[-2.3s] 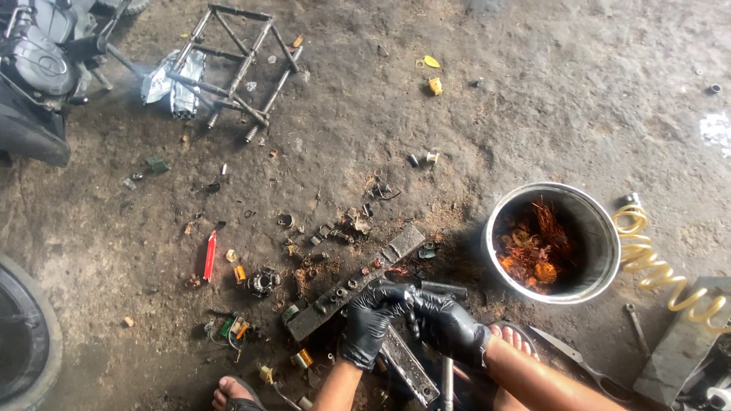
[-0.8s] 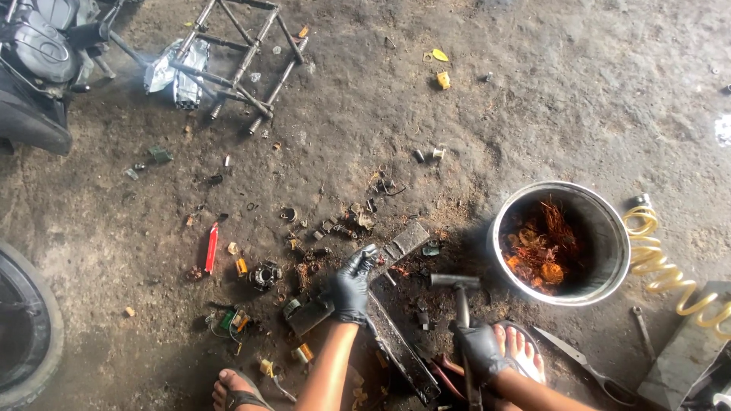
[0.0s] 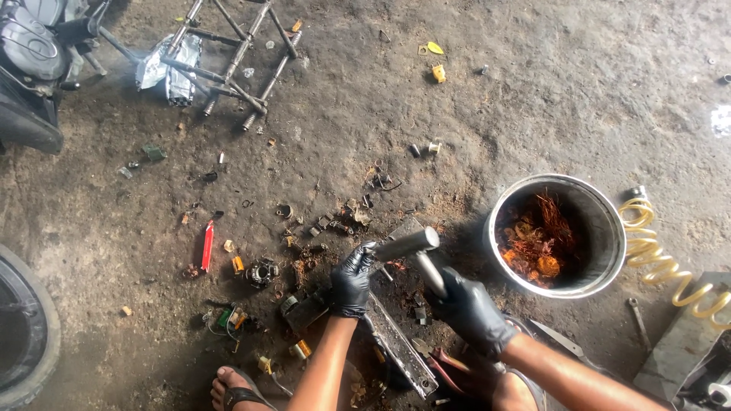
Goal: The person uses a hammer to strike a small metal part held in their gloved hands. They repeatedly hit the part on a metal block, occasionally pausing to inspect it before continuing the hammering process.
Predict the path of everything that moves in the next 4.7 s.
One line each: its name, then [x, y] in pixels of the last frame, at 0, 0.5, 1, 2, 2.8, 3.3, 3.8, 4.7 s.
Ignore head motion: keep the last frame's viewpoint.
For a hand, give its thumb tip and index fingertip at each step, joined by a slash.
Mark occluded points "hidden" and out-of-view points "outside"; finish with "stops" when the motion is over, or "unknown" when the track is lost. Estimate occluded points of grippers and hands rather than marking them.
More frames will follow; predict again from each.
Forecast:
T-shaped steel hammer: [432, 274] [403, 262] [393, 256] [385, 252] [407, 257] [390, 255] [391, 244] [396, 255]
left hand: [371, 252]/[370, 242] [370, 255]/[371, 251] [369, 255]/[370, 250] [368, 264]/[367, 258] [369, 254]/[369, 249] [370, 259]/[369, 257] [373, 254]/[376, 247] [365, 262]/[368, 253]
right hand: [431, 294]/[429, 279] [410, 276]/[406, 266] [403, 270]/[400, 258] [396, 272]/[396, 266] [414, 275]/[413, 267] [402, 273]/[400, 265] [401, 243]/[402, 267] [406, 273]/[408, 243]

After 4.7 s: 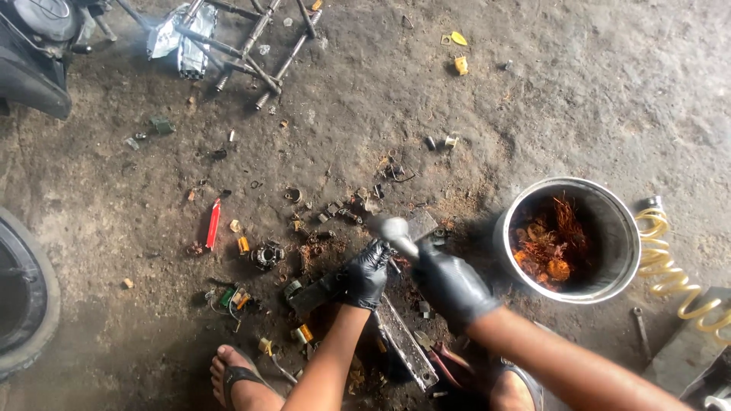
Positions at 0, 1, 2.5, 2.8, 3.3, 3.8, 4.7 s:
T-shaped steel hammer: [411, 250] [433, 262] [408, 259] [423, 254] [426, 273] [410, 266] [413, 261]
right hand: [421, 269]/[425, 239] [437, 282]/[439, 274] [421, 272]/[429, 267] [423, 270]/[421, 258] [433, 291]/[432, 286] [418, 282]/[418, 280] [418, 277]/[416, 271]

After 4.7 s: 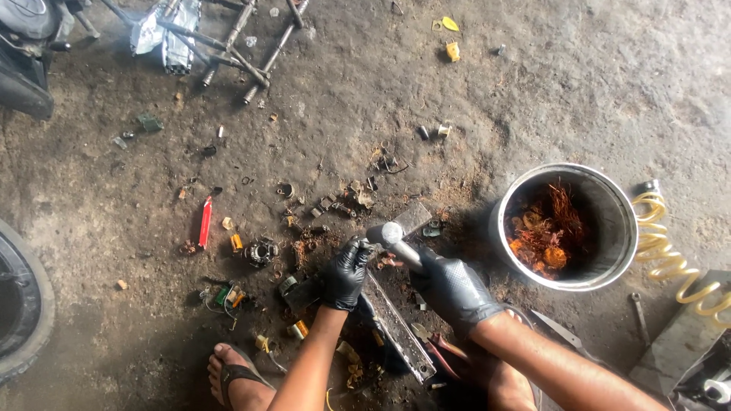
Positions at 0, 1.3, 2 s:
T-shaped steel hammer: [410, 257] [489, 279] [489, 279]
small metal part: [365, 243] hidden [395, 261]
left hand: [367, 248]/[367, 242] [373, 263]/[373, 275] [392, 273]/[390, 279]
right hand: [415, 273]/[413, 267] [455, 302]/[454, 290] [458, 309]/[450, 291]

